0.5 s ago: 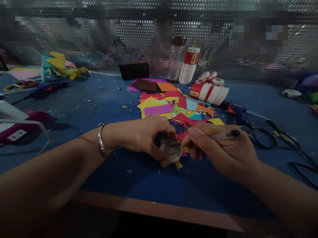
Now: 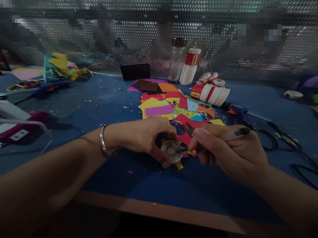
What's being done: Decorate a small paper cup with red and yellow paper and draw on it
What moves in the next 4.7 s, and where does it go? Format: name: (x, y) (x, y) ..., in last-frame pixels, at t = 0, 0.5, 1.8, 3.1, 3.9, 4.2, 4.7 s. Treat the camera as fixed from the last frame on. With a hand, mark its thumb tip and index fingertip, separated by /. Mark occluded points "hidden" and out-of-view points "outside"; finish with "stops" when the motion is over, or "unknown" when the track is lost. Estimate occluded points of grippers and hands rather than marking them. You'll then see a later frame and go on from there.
clear pen with black tip: (221, 138) (212, 139) (212, 115) hidden (225, 78) (226, 80) (236, 63)
cut-off paper cup bottom: (171, 151) (171, 152) (174, 123) (236, 95) stops
left hand: (170, 169)/(175, 150) (171, 169)/(174, 152) (174, 132)/(171, 116) (179, 131)/(182, 113) (178, 131)/(183, 115) (178, 130)/(182, 114) (176, 125)/(178, 110)
right hand: (193, 131)/(191, 155) (188, 130)/(183, 154) (190, 114)/(189, 114) (239, 81)/(244, 76) (217, 82)/(218, 78) (217, 84)/(218, 78) (227, 81)/(225, 82)

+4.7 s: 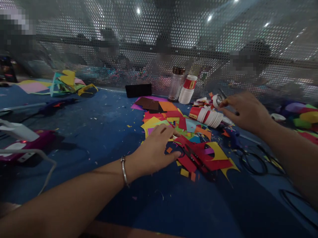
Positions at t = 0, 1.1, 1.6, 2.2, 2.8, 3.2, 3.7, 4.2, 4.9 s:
clear pen with black tip: (226, 99) (230, 171) (223, 169) (225, 171) (226, 172) (223, 170) (225, 170) stops
cut-off paper cup bottom: (217, 101) (184, 169) stops
left hand: (177, 152)/(179, 138) (186, 181)/(181, 163) stops
right hand: (220, 111)/(218, 111) (211, 162)/(205, 182) (204, 163)/(210, 185) (205, 162)/(202, 180) (207, 162)/(206, 183) (205, 161)/(203, 178) (206, 161)/(204, 178) (207, 161)/(212, 186) (207, 162)/(212, 186)

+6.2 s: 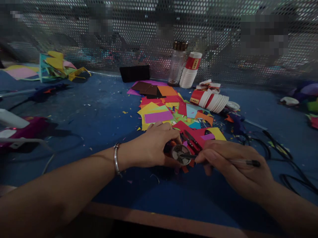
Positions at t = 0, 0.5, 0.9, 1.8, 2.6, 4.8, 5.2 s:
clear pen with black tip: (226, 161) (228, 158) (225, 158) (228, 161) (234, 162) (229, 154) (226, 153)
left hand: (182, 168)/(177, 150) (182, 169)/(177, 150) (184, 169)/(178, 150) (181, 170)/(178, 150) (183, 170)/(178, 150) (150, 85)/(147, 79) (142, 73)/(138, 62)
right hand: (204, 149)/(201, 167) (206, 145)/(206, 169) (204, 148)/(201, 168) (205, 149)/(201, 169) (212, 148)/(203, 168) (211, 146)/(204, 159) (207, 144)/(208, 160)

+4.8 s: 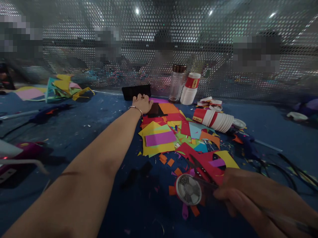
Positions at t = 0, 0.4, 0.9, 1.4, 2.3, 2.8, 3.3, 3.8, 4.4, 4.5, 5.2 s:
clear pen with black tip: (253, 207) (248, 201) (250, 203) (252, 204) (264, 207) (258, 216) (257, 219) (261, 228) (261, 226) (260, 224) (255, 221)
left hand: (151, 104)/(148, 98) (144, 94)/(140, 83) (145, 90)/(141, 85) (143, 85)/(141, 80) (190, 227)/(186, 169) (189, 222)/(190, 178) (192, 219)/(189, 183) (192, 219)/(189, 184) (192, 220)/(189, 184) stops
right hand: (227, 190)/(221, 209) (221, 186)/(225, 208) unknown

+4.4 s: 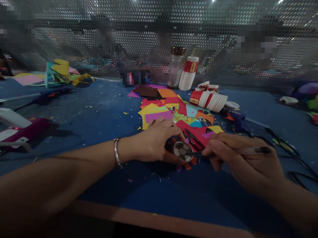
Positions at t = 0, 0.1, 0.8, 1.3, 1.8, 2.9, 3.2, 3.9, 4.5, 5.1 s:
clear pen with black tip: (235, 151) (234, 151) (231, 149) (226, 151) (227, 152) (218, 128) (222, 129) (226, 129) (226, 128) (227, 123)
cut-off paper cup bottom: (183, 151) (183, 152) (183, 152) (183, 152) (183, 152) (184, 132) (186, 132) (187, 133) (183, 127) (174, 114)
left hand: (184, 168)/(183, 146) (184, 169)/(183, 146) (185, 168)/(183, 146) (185, 169)/(182, 146) (183, 169)/(182, 145) (189, 144)/(182, 125) (190, 146)/(185, 127) (191, 134)/(184, 114) (184, 129)/(175, 108) (177, 116)/(162, 100)
right hand: (209, 140)/(217, 170) (209, 140)/(216, 169) (207, 139)/(208, 165) (203, 142)/(211, 167) (203, 142)/(206, 165) (203, 127)/(198, 127) (202, 128)/(199, 128) (202, 126)/(202, 127) (203, 127)/(203, 127) (212, 122)/(212, 121)

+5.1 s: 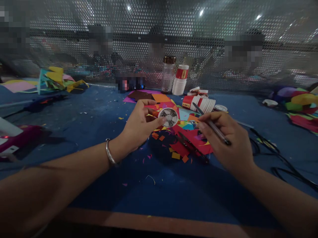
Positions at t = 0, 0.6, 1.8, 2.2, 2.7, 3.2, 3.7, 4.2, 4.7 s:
clear pen with black tip: (212, 124) (209, 125) hidden (211, 88) (227, 80) (201, 147) (234, 149) (215, 155) (214, 155)
cut-off paper cup bottom: (168, 118) (175, 125) (223, 106) stops
cut-off paper cup bottom: hidden hidden hidden (203, 91) (213, 79) (175, 156) stops
left hand: (169, 120)/(155, 105) (177, 129)/(163, 112) (174, 124)/(167, 114) (173, 123)/(168, 113) (171, 125)/(168, 114) (163, 122)/(161, 121) (180, 172)/(173, 142) (180, 170)/(175, 145) (181, 172)/(174, 145)
right hand: (199, 124)/(199, 124) (194, 125)/(196, 122) (223, 98)/(226, 94) (202, 93)/(205, 89) (217, 85)/(217, 87) (193, 147)/(185, 149) (213, 143)/(202, 153) (199, 151)/(190, 161) (198, 151)/(190, 162)

